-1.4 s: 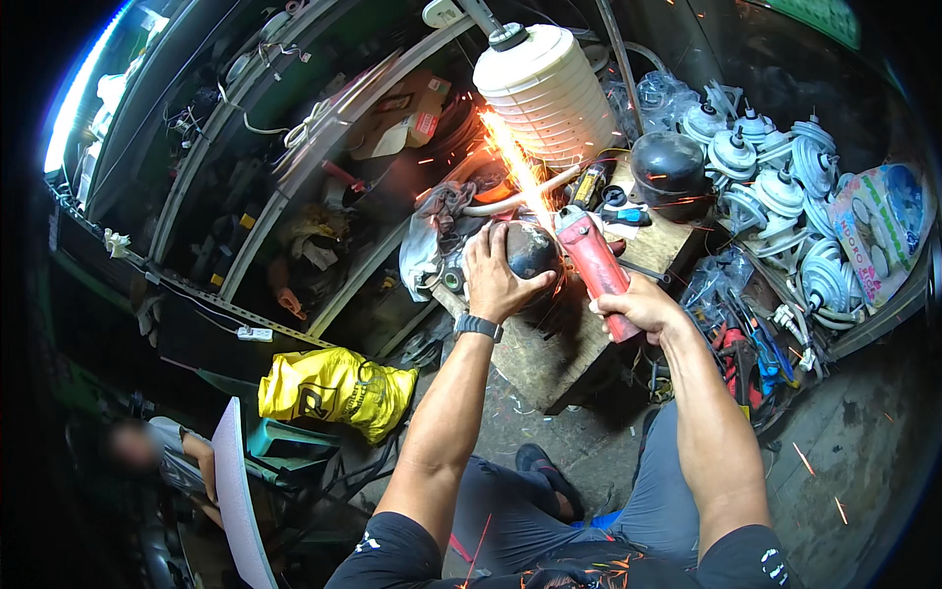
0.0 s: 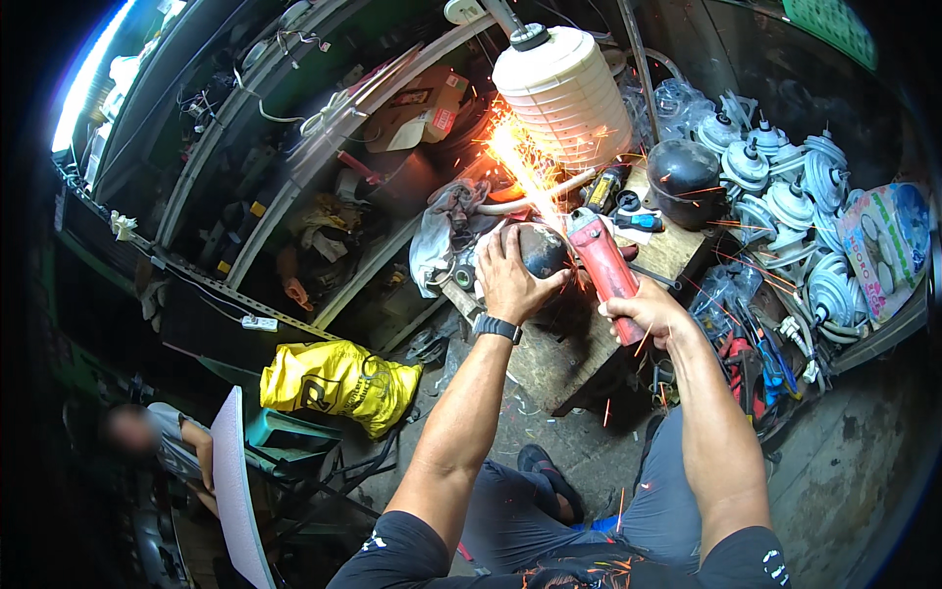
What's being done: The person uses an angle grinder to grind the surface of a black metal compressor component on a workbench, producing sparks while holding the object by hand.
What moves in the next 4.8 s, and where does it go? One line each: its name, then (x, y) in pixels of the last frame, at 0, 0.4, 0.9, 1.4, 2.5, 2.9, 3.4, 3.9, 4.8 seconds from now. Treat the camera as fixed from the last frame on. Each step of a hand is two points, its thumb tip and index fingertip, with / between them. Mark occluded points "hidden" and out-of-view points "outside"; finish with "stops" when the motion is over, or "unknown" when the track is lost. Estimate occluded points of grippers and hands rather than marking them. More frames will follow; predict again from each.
red angle grinder: (606, 268) (606, 267) (607, 269) (609, 271) (608, 268) (607, 269) (609, 275) (610, 276) (625, 265)
left hand: (565, 275)/(512, 225) (565, 275)/(513, 224) (565, 273)/(509, 223) (556, 293)/(518, 223) (564, 287)/(518, 226) (562, 286)/(517, 226) (562, 285)/(515, 230) (563, 286)/(515, 229) (642, 349)/(633, 350)
right hand: (602, 308)/(605, 297) (601, 308)/(605, 296) (601, 310)/(604, 296) (606, 311)/(607, 296) (608, 307)/(610, 293) (608, 309)/(608, 296) (609, 315)/(611, 303) (609, 315)/(612, 300) (619, 291)/(620, 294)

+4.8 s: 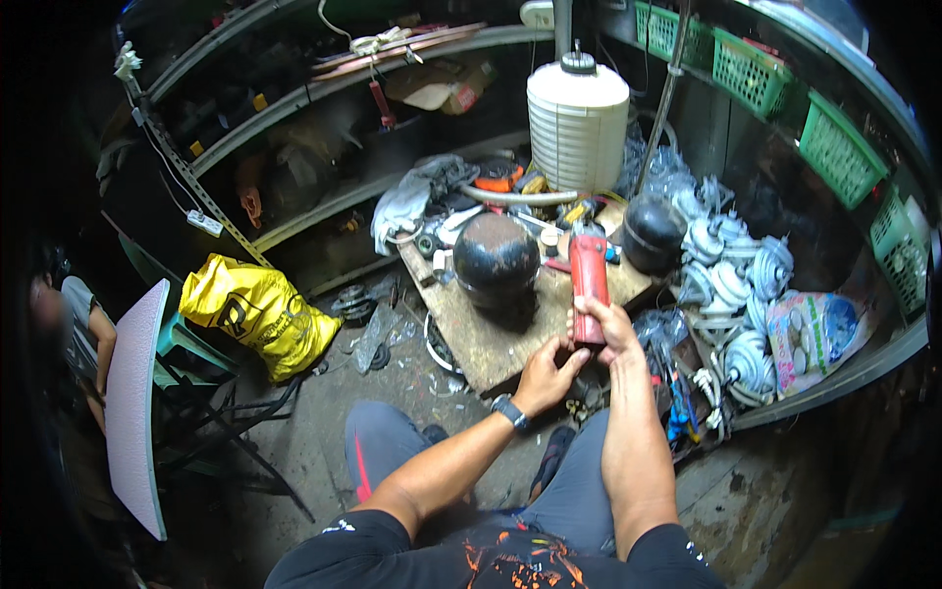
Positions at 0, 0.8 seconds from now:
left hand: (583, 354)/(573, 354) (578, 383)/(569, 364)

